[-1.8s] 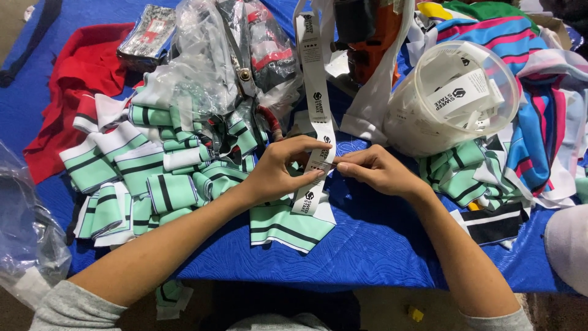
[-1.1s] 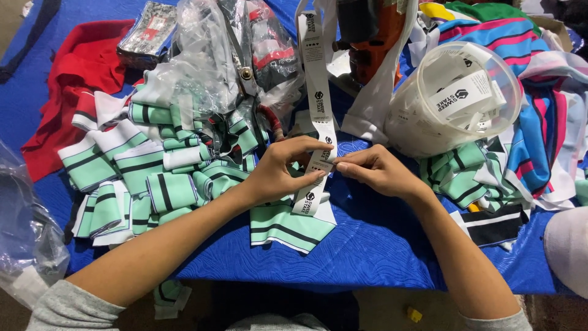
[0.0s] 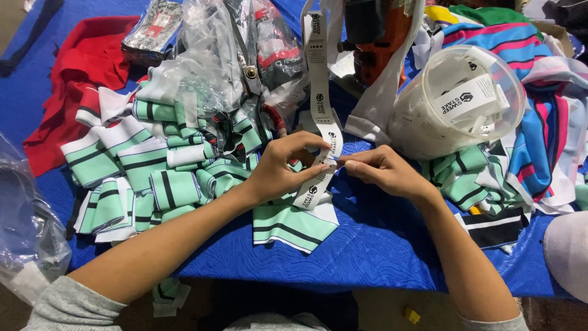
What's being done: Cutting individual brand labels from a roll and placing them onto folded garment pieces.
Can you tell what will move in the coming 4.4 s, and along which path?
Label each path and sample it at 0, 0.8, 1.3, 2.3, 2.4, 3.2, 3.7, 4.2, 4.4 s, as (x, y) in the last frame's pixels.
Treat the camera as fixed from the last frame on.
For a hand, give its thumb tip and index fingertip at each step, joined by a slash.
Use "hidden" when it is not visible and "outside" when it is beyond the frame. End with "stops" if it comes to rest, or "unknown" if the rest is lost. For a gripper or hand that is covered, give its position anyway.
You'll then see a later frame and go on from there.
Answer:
long white printed label ribbon: (322, 115) (328, 117) (329, 116) (331, 116) (331, 116) (331, 117) (318, 94) stops
single cut white brand label: hidden hidden hidden hidden hidden hidden (313, 162) (322, 155) (352, 135)
red and black thread snips: (338, 162) (338, 160) (331, 159) (331, 159) (332, 160) (332, 160) (341, 137) (354, 151) (360, 156)
left hand: (325, 166)/(330, 146) (326, 171)/(335, 143) (326, 172)/(335, 144) (328, 177)/(338, 146) (328, 177)/(338, 146) (327, 176)/(337, 146) (317, 152)/(316, 119) (325, 156)/(327, 127) (318, 146)/(323, 130)
right hand: (349, 166)/(332, 163) (338, 159)/(337, 184) (335, 160)/(341, 186) (336, 163)/(344, 187) (336, 164)/(345, 186) (335, 165)/(346, 187) (352, 146)/(345, 140) (330, 159)/(327, 157) (365, 141)/(363, 140)

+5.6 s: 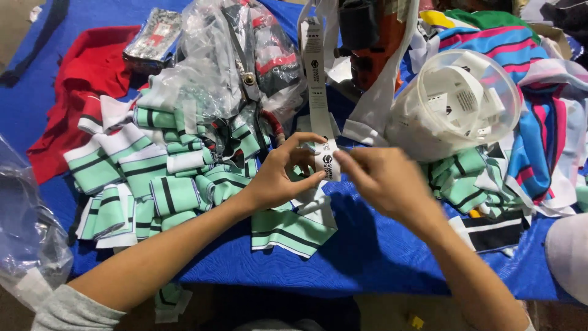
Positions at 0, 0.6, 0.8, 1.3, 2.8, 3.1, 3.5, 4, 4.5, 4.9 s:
long white printed label ribbon: (318, 106) (310, 118) (311, 120) (310, 121) (321, 141) (307, 135) (315, 140) (321, 140) stops
red and black thread snips: (353, 161) (353, 161) (353, 161) (350, 157) (364, 156) (348, 170) (350, 175) (361, 158) stops
left hand: (327, 178)/(330, 140) (309, 149)/(315, 133) (314, 157)/(317, 140) (313, 160)/(314, 133) (322, 173)/(320, 142) (305, 145)/(300, 126) (314, 155)/(305, 122) (320, 168)/(315, 133) (320, 164)/(316, 142) (320, 162)/(322, 151)
right hand: (335, 158)/(350, 179) (298, 202)/(306, 208) (301, 212)/(306, 218) (356, 172)/(358, 148) (343, 161)/(339, 171) (324, 184)/(324, 184) (330, 185)/(331, 192) (330, 170)/(331, 174) (327, 169)/(326, 167) (328, 163)/(328, 161)

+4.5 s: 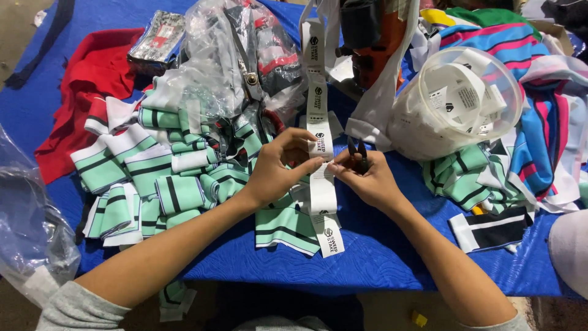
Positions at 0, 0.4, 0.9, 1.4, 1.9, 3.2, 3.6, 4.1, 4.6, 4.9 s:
long white printed label ribbon: (320, 138) (321, 137) (312, 138) (331, 139) (333, 141) (311, 152) (308, 133) stops
red and black thread snips: (358, 156) (359, 154) (346, 152) (373, 138) (359, 141) (335, 150) stops
plain white fabric scrap: (378, 101) (378, 101) (378, 101) (378, 101) (378, 101) (371, 105) (354, 108) (354, 101) (352, 125) (365, 146)
left hand: (321, 162)/(317, 140) (322, 160)/(324, 148) (303, 148)/(308, 135) (302, 145)/(322, 133) (325, 167)/(321, 124) (317, 155)/(321, 136) (334, 176)/(340, 130) (343, 174)/(343, 119) (349, 186)/(376, 161) (344, 165)/(339, 126)
right hand: (328, 167)/(327, 165) (330, 161)/(330, 159) (355, 142)/(330, 149) (342, 146)/(348, 144) (335, 149)/(337, 145) (344, 137)/(346, 127) (351, 140)/(339, 120) (344, 170)/(348, 106) (379, 121)/(375, 85) (381, 119)/(360, 134)

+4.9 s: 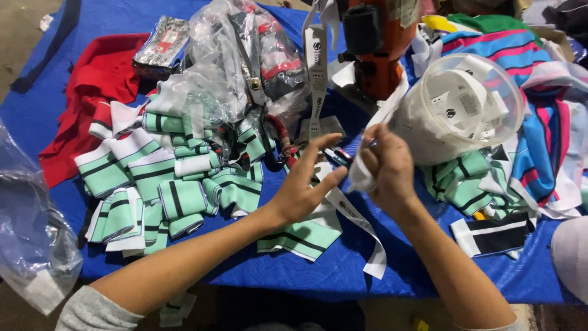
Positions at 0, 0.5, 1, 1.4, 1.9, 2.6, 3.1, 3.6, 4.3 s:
plain white fabric scrap: (367, 152) (356, 148) (352, 164) (345, 159) (349, 157) (348, 178) (291, 131) (348, 178) (352, 195)
left hand: (346, 171)/(342, 131) (316, 164)/(367, 170) (335, 179)/(347, 148) (340, 171)/(333, 132) (299, 135)/(352, 144) (345, 182)/(363, 171) (267, 128)/(281, 109) (347, 170)/(353, 134) (357, 183)/(346, 125)
right hand: (383, 125)/(362, 140) (361, 140)/(341, 112) (331, 157)/(360, 163) (365, 144)/(354, 126) (315, 216)/(297, 137) (351, 146)/(343, 98) (408, 112)/(339, 100) (409, 124)/(340, 108) (417, 114)/(350, 93)

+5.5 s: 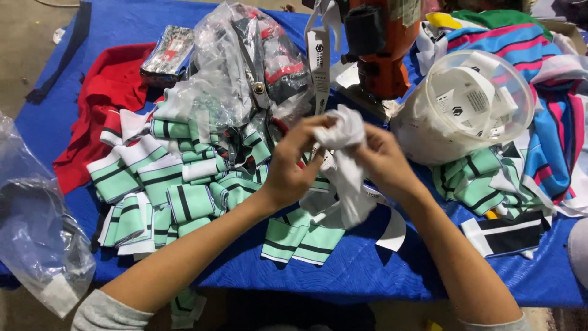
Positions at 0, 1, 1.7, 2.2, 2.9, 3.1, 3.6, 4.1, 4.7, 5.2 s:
long white printed label ribbon: (321, 101) (324, 124) (333, 136) (339, 143) (340, 145) (343, 142) (322, 133) (299, 134) (320, 145) (337, 143)
red and black thread snips: hidden (356, 154) (362, 147) (385, 123) (360, 155) (373, 150) (376, 151) (361, 187) (361, 153) (362, 154)
plain white fabric scrap: (345, 156) (364, 104) stops
left hand: (326, 147)/(333, 134) (314, 157)/(329, 142) (317, 149)/(322, 144) (340, 192)/(343, 176) (331, 162)/(329, 158) (339, 162)/(331, 149) (311, 137)/(308, 129) (295, 120)/(298, 108) (314, 143)/(320, 132) (326, 156)/(332, 131)
right hand: (343, 145)/(339, 141) (354, 160)/(353, 150) (342, 156)/(343, 154) (375, 127)/(374, 139) (346, 170)/(354, 163) (342, 165)/(349, 160) (340, 155)/(362, 168) (332, 213)/(345, 224) (333, 157)/(336, 154) (337, 160)/(340, 159)

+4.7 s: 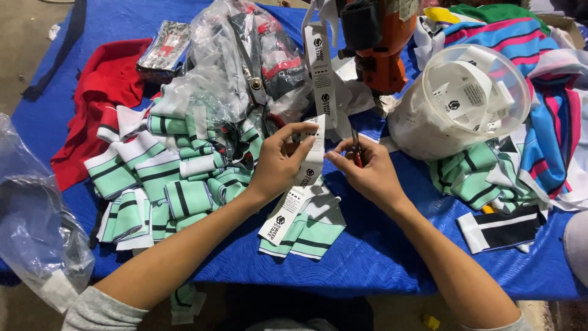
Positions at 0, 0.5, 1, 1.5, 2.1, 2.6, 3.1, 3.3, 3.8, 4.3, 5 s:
long white printed label ribbon: (315, 143) (331, 140) (329, 140) (329, 133) (338, 136) stops
red and black thread snips: (356, 150) (358, 151) (354, 145) (355, 152) (343, 168) stops
left hand: (310, 141)/(316, 129) (322, 154)/(327, 128) (323, 154)/(329, 134) (328, 160)/(331, 143) (335, 173)/(341, 150) stops
right hand: (329, 154)/(332, 152) (333, 158)/(336, 157) (342, 151)/(340, 143) (359, 137)/(367, 172) (350, 174)/(333, 175) (350, 174)/(339, 186) (348, 172)/(345, 192) (348, 172)/(350, 194) (348, 170)/(359, 194) stops

